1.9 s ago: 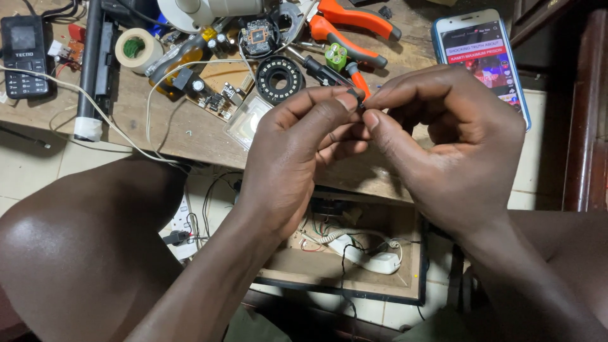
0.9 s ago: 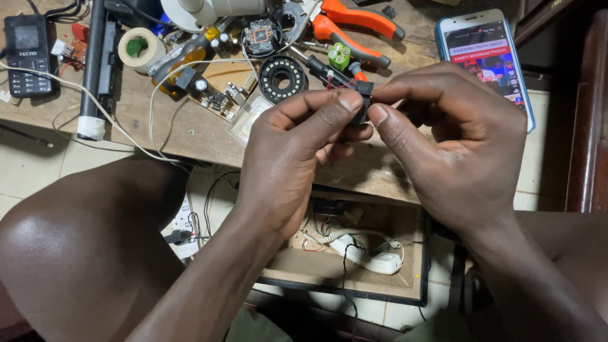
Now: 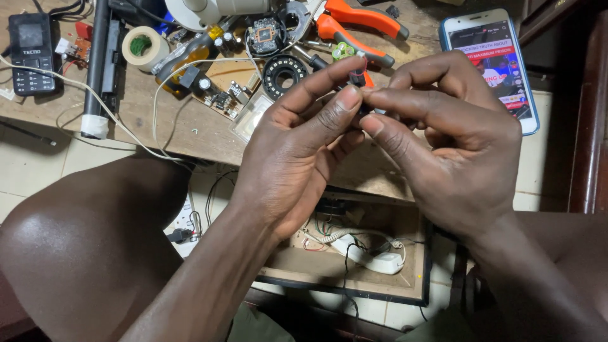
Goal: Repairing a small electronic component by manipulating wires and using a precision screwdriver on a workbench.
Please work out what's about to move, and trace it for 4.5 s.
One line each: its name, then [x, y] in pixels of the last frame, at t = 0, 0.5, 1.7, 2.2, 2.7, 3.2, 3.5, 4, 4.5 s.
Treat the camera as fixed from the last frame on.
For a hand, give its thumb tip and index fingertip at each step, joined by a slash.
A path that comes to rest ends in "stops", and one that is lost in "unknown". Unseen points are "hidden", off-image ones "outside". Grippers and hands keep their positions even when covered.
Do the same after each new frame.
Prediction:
small flat black filter module with red wires: [359, 85] [358, 86] [370, 76] [355, 64] [348, 68] [359, 76] [355, 78] [365, 82] [370, 87]
left hand: [355, 99]/[359, 62] [355, 99]/[348, 88] [360, 110]/[359, 96] [352, 97]/[347, 81] [344, 99]/[339, 87] [358, 109]/[355, 94] [354, 109]/[348, 97] [360, 106]/[356, 93] [365, 110]/[360, 98]
right hand: [365, 116]/[372, 89] [364, 116]/[373, 92] [380, 102]/[382, 89] [457, 86]/[466, 85] [492, 78]/[506, 143] [355, 175]/[390, 205] [350, 180]/[389, 209] [353, 165]/[402, 198] [358, 156]/[404, 196]

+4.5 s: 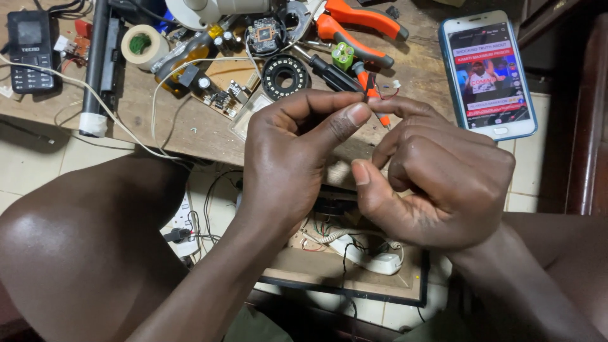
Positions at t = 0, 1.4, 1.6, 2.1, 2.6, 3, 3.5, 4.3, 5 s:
small flat black filter module with red wires: [370, 87] [380, 103] [382, 98] [392, 106] [393, 104] [400, 101] [396, 98] [392, 106] [393, 107]
round black camera housing with circuit board: [265, 36] [265, 36] [265, 36] [265, 36] [268, 34] [266, 28] outside [262, 18] [262, 29]
round LED ring board: [285, 78] [285, 78] [285, 78] [285, 78] [285, 78] [285, 78] [294, 79] [300, 82] [300, 82]
left hand: [364, 110]/[360, 99] [370, 115]/[369, 111] [369, 111]/[368, 104] [372, 119]/[377, 111] [265, 32]/[253, 12] [281, 31]/[272, 25] [224, 5]/outside [262, 35]/[235, 10] [267, 40]/[229, 21]
right hand: [357, 156]/[402, 197] [374, 126]/[404, 100] [380, 117]/[405, 92] [390, 119]/[402, 94] [393, 111]/[402, 92] [400, 109]/[410, 90] [395, 108]/[408, 87] [390, 117]/[397, 96] [387, 118]/[396, 96]

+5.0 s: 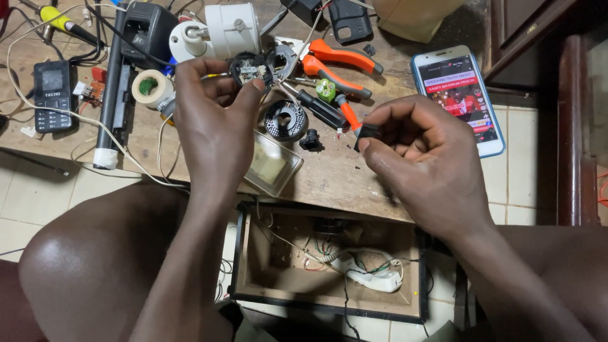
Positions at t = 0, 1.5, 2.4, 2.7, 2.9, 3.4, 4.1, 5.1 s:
small flat black filter module with red wires: [367, 134] [363, 124] [363, 133] [364, 132] [358, 134] [376, 119] [372, 118] [368, 119]
small black camera lens holder: [311, 140] hidden hidden hidden hidden [315, 140] [331, 124] [336, 128]
round black camera housing with circuit board: [251, 73] [251, 85] stops
left hand: [256, 81]/[223, 68] [354, 145]/[355, 128] [360, 149]/[363, 134] [358, 150]/[361, 133] [348, 145]/[354, 128] [311, 151]/[311, 126] [335, 137]/[330, 112] [324, 122]/[354, 110]
right hand: [363, 144]/[369, 125] [362, 134]/[365, 106] [365, 127]/[368, 114] [363, 129]/[366, 115] [366, 124]/[368, 116] [388, 113]/[393, 98] [382, 125]/[390, 103] [381, 122]/[389, 102]

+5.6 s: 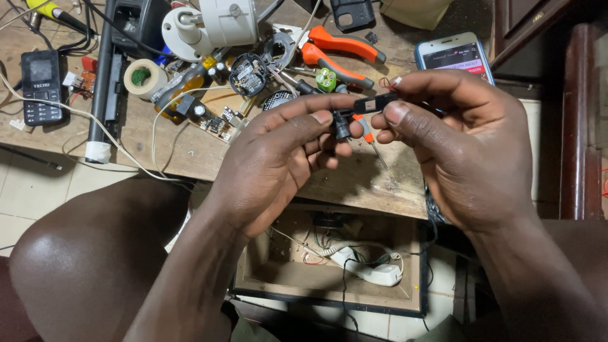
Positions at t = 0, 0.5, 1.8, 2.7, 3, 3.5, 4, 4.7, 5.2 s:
small flat black filter module with red wires: [375, 104] [367, 109] [364, 115] [353, 112] [356, 112] [357, 111] [329, 102] [292, 91] [285, 88]
small black camera lens holder: [342, 124] [340, 127] [350, 133] [342, 122] [347, 122] [353, 120] hidden hidden [280, 101]
orange and grey precision screwdriver: [363, 124] [363, 124] [363, 124] [363, 124] [363, 124] [363, 124] [363, 124] [357, 116] [395, 101]
left hand: [329, 117]/[358, 101] [331, 114]/[355, 117] [342, 116]/[351, 124] [329, 106]/[349, 108] [335, 110]/[347, 122] [346, 114]/[367, 110] [299, 98]/[307, 85] [281, 89]/[282, 81] [271, 81]/[280, 79]
right hand: [387, 114]/[399, 87] [379, 116]/[389, 91] [369, 125]/[383, 110] [363, 128]/[364, 104] [362, 128]/[364, 102] [360, 119]/[367, 111] [386, 100]/[391, 100] [369, 136]/[366, 117] [377, 122]/[382, 111]

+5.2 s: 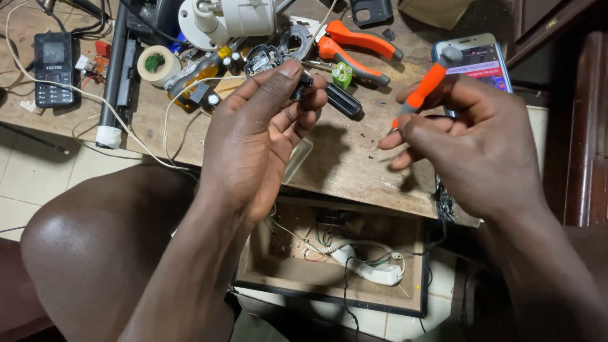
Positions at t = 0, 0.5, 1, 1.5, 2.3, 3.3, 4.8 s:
small flat black filter module with red wires: [306, 80] [304, 80] [312, 87] [353, 110] [355, 116] [352, 112] hidden
small black camera lens holder: [299, 92] [296, 92] [305, 100] [345, 121] [348, 125] [344, 123] hidden
orange and grey precision screwdriver: [416, 98] [410, 108] [432, 92] [449, 79] [444, 82] [445, 82] [444, 110]
left hand: [293, 71]/[300, 71] [292, 72]/[297, 71] [303, 82]/[305, 70] [341, 103]/[354, 100] [346, 104]/[355, 104] [342, 99]/[353, 102] [352, 111]/[355, 107]
right hand: [395, 119]/[400, 108] [401, 129]/[396, 118] [415, 109]/[422, 89] [437, 85]/[440, 84] [434, 88]/[435, 85] [431, 88]/[436, 87] [416, 106]/[448, 92]

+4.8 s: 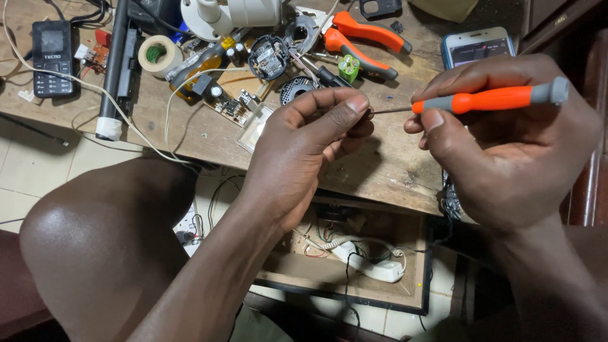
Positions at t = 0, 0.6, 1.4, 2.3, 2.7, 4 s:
small flat black filter module with red wires: hidden [357, 103] [333, 90] [317, 81] [316, 87] [331, 89]
small black camera lens holder: hidden hidden [357, 102] hidden hidden [330, 96]
orange and grey precision screwdriver: [461, 103] [463, 108] [444, 110] [418, 116] [421, 115] [406, 119]
left hand: [361, 105]/[363, 100] [374, 112]/[363, 96] [350, 101]/[336, 68] [332, 94]/[321, 61] [331, 98]/[322, 62] [323, 80]/[331, 50]
right hand: [427, 100]/[461, 86] [421, 98]/[487, 81] [411, 112]/[469, 68] [388, 118]/[423, 101] [394, 113]/[426, 102] [391, 115]/[398, 112]

